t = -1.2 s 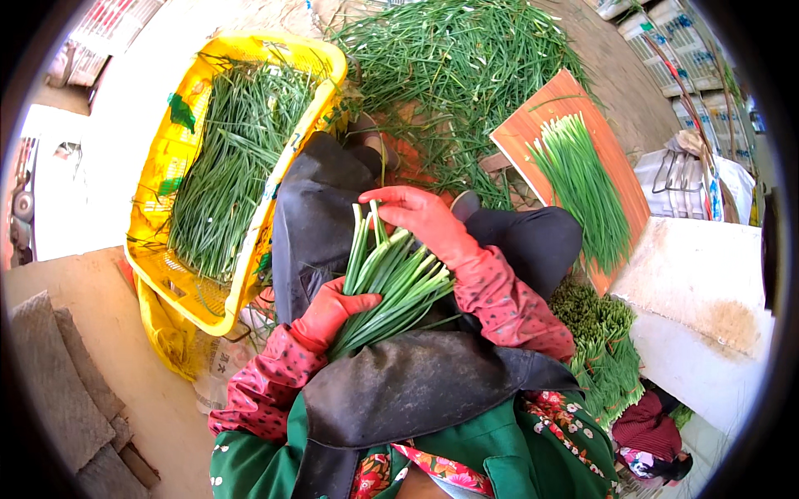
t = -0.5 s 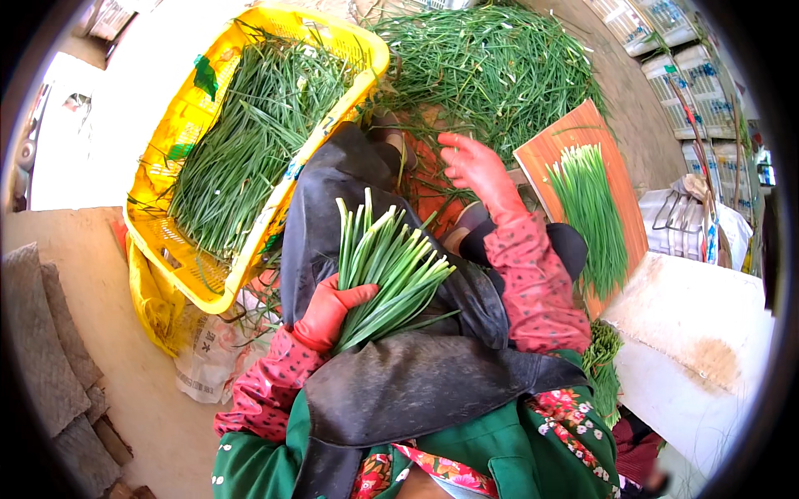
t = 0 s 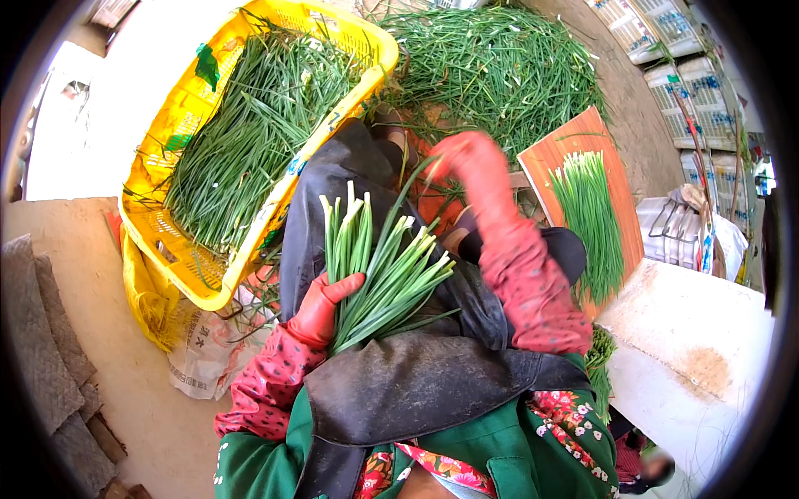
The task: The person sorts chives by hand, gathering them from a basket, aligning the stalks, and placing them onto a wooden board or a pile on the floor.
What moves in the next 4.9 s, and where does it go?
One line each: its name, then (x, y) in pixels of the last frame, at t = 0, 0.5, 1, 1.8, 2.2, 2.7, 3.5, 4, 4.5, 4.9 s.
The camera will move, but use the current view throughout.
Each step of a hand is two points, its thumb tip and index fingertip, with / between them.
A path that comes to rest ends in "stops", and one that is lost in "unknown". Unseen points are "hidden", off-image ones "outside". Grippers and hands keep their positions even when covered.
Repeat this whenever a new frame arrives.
bunch of green chives: (378, 277) (377, 278) (376, 277) (373, 275) (363, 265) (355, 262) (346, 257) (356, 257) (375, 271) (377, 270)
left hand: (360, 278)/(370, 267) (359, 277)/(369, 267) (359, 278)/(371, 271) (358, 285)/(367, 265) (362, 297)/(372, 269) (350, 292)/(363, 276) (344, 286)/(356, 274) (355, 294)/(361, 273) (369, 291)/(380, 264) (371, 285)/(379, 251)
right hand: (451, 148)/(448, 143) (398, 242)/(390, 234) (408, 229)/(398, 216) (482, 148)/(469, 153) (398, 247)/(391, 232) (539, 149)/(548, 138) (390, 225)/(387, 216) (509, 137)/(505, 128) (379, 212)/(377, 186) (409, 203)/(402, 201)

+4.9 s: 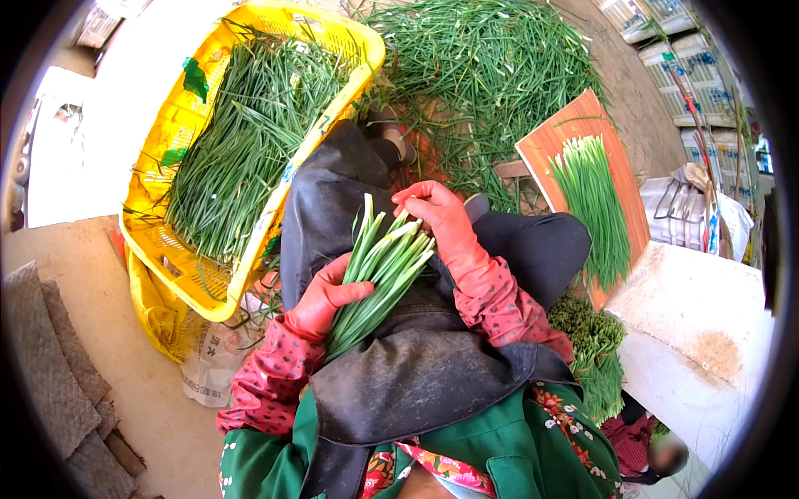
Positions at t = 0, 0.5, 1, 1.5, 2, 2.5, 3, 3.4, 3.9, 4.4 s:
bunch of green chives: (378, 272) (383, 283) (383, 283) (379, 285) (376, 286) (369, 280) (368, 287) (395, 251) (459, 141) (424, 149)
left hand: (373, 288)/(380, 252) (381, 285)/(382, 257) (386, 282)/(381, 262) (365, 261)/(371, 254) (365, 262)/(373, 252) (356, 274)/(363, 250) (359, 270)/(369, 259) (376, 244)/(388, 239) (377, 209)/(381, 175) (412, 168)/(469, 192)
right hand: (407, 201)/(400, 200) (376, 222)/(383, 225) (370, 222)/(378, 235) (376, 221)/(372, 217) (377, 224)/(388, 227) (482, 155)/(495, 126) (355, 241)/(357, 204) (408, 151)/(425, 149) (483, 38)/(505, 44) (425, 221)/(437, 213)

